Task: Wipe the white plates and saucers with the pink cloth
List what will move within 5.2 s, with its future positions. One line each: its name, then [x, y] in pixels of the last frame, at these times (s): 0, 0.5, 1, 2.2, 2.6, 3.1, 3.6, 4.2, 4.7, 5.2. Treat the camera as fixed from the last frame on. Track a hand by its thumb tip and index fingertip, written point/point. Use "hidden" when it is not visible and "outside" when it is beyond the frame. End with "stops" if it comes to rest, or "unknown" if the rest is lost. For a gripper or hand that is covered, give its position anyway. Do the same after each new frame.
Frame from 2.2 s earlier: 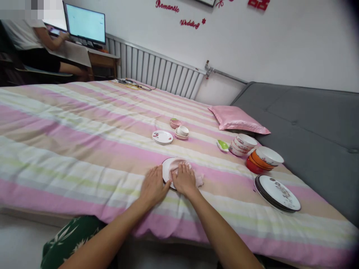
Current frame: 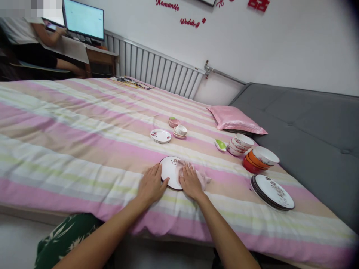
white plate with dark rim and brown floral pattern: [174, 173] [174, 172] [173, 168] [173, 174] [176, 174] [175, 172] [165, 168] [165, 164] [165, 165] [163, 167]
pink cloth: [195, 176] [192, 182] [185, 177] [189, 166] [193, 167] [185, 162] [174, 163] [181, 161] [186, 153] [168, 160]
left hand: [167, 178]/[162, 165] [167, 178]/[162, 166] [164, 170]/[157, 161] [166, 178]/[161, 167] [165, 178]/[160, 165] [161, 172]/[160, 159] [159, 166]/[162, 161] [155, 161]/[159, 158] stops
right hand: [181, 176]/[184, 166] [182, 189]/[178, 179] [162, 188]/[159, 174] [171, 160]/[171, 157] [179, 161]/[181, 162] [184, 155]/[184, 154] [169, 160]/[168, 155] [185, 152]/[182, 152] [192, 133]/[187, 137] [175, 158]/[165, 150]

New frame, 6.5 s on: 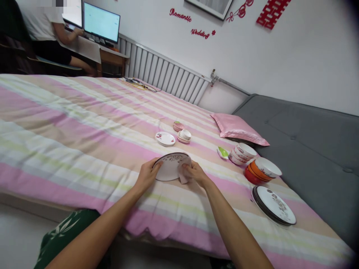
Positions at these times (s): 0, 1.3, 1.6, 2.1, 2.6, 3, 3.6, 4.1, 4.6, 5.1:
white plate with dark rim and brown floral pattern: [172, 167] [174, 173] [177, 173] [174, 174] [172, 175] [175, 176] [172, 176] [175, 173] [175, 170] [176, 168]
pink cloth: [185, 172] [178, 165] [189, 171] [182, 173] [170, 170] [176, 171] [172, 172] [187, 171] [189, 168] [191, 171]
left hand: [163, 161]/[166, 160] [162, 172]/[163, 171] [165, 168]/[167, 170] [166, 169]/[167, 169] [163, 171]/[164, 170] [161, 173]/[165, 174] [163, 170]/[161, 179] [161, 168]/[161, 171] stops
right hand: [183, 165]/[180, 165] [182, 164]/[173, 161] [193, 170]/[184, 162] [186, 174]/[178, 166] [179, 172]/[171, 168] [189, 174]/[178, 167] [184, 176]/[170, 169] [184, 166]/[175, 158] [186, 167]/[183, 155] [196, 169]/[189, 165]

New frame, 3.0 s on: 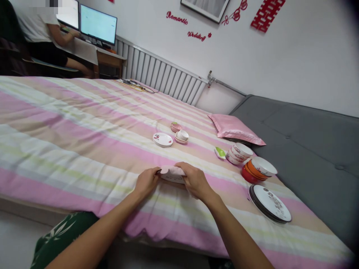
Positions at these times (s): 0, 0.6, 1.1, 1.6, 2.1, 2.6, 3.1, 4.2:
white plate with dark rim and brown floral pattern: [172, 176] [169, 176] [172, 173] [172, 170] [173, 168] [171, 172] [166, 175] [169, 173]
pink cloth: [173, 171] [169, 173] [184, 171] [186, 168] [188, 171] [184, 173] [171, 171] [180, 172]
left hand: [158, 173]/[162, 175] [160, 171]/[157, 179] [158, 168]/[158, 172] [158, 167]/[158, 171] [159, 167]/[158, 172] [160, 167]/[160, 167] [160, 169]/[160, 171] [159, 167]/[161, 165]
right hand: [185, 175]/[174, 167] [180, 177]/[167, 169] [181, 166]/[172, 158] [182, 167]/[179, 155] [193, 169]/[186, 166] [188, 170]/[179, 165] [177, 175]/[168, 168] [183, 172]/[174, 165]

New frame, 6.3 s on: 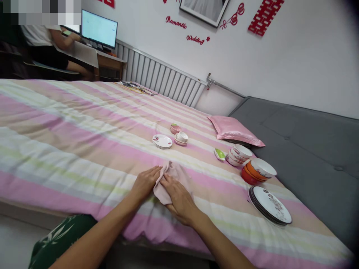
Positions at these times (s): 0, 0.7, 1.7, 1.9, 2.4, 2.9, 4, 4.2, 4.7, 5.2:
pink cloth: [172, 182] [170, 181] [176, 175] [177, 176] [179, 178] hidden [167, 177] [166, 173] [173, 167] [182, 170]
left hand: [159, 180]/[165, 173] [145, 184]/[157, 172] [142, 169]/[145, 166] [142, 170]/[145, 166] [145, 170]/[147, 168] [148, 171]/[148, 169] [147, 171]/[149, 171] [146, 171]/[149, 172] [148, 170]/[148, 172] [154, 176]/[155, 174]
right hand: [164, 202]/[160, 179] [153, 203]/[151, 184] [159, 168]/[156, 164] [162, 167]/[158, 163] [172, 169]/[168, 164] unknown

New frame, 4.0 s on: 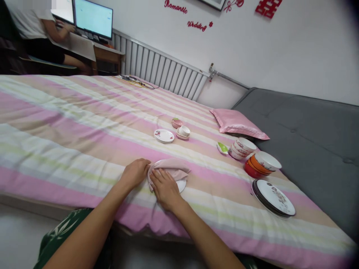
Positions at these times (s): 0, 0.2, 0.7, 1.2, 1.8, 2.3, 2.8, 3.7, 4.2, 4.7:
white plate with dark rim and brown floral pattern: [171, 178] [174, 178] [167, 178] [168, 177] [170, 177] [173, 169] [204, 140] [206, 148] [208, 153] [202, 145]
pink cloth: [169, 171] [169, 167] [175, 161] [184, 164] [185, 169] [189, 163] [211, 135] [206, 149] [213, 149] hidden
left hand: [149, 165]/[151, 165] [148, 165]/[151, 166] [150, 164]/[150, 167] [156, 170]/[157, 168] [161, 174]/[158, 164] [165, 167]/[162, 160] [199, 131]/[205, 137] [203, 142]/[206, 143] [206, 145]/[209, 146] [195, 139]/[197, 138]
right hand: [152, 185]/[148, 174] [152, 174]/[148, 166] [168, 162]/[164, 158] [184, 172]/[179, 172] [183, 164]/[179, 169] [187, 155]/[184, 158] [211, 140]/[209, 139] [199, 148]/[202, 140] [214, 143]/[216, 141] unknown

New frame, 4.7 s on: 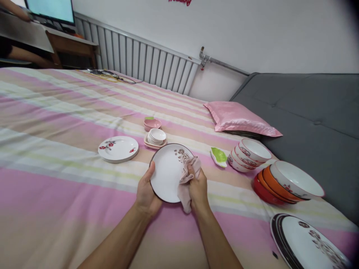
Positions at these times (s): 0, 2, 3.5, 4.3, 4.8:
white plate with dark rim and brown floral pattern: [172, 173] [173, 156] [161, 157] stops
pink cloth: hidden [188, 178] [181, 186] [189, 181] [187, 179]
left hand: [156, 162]/[166, 157] [174, 169]/[175, 165] [145, 158]/[150, 160] [145, 159]/[151, 162] [144, 159]/[150, 163]

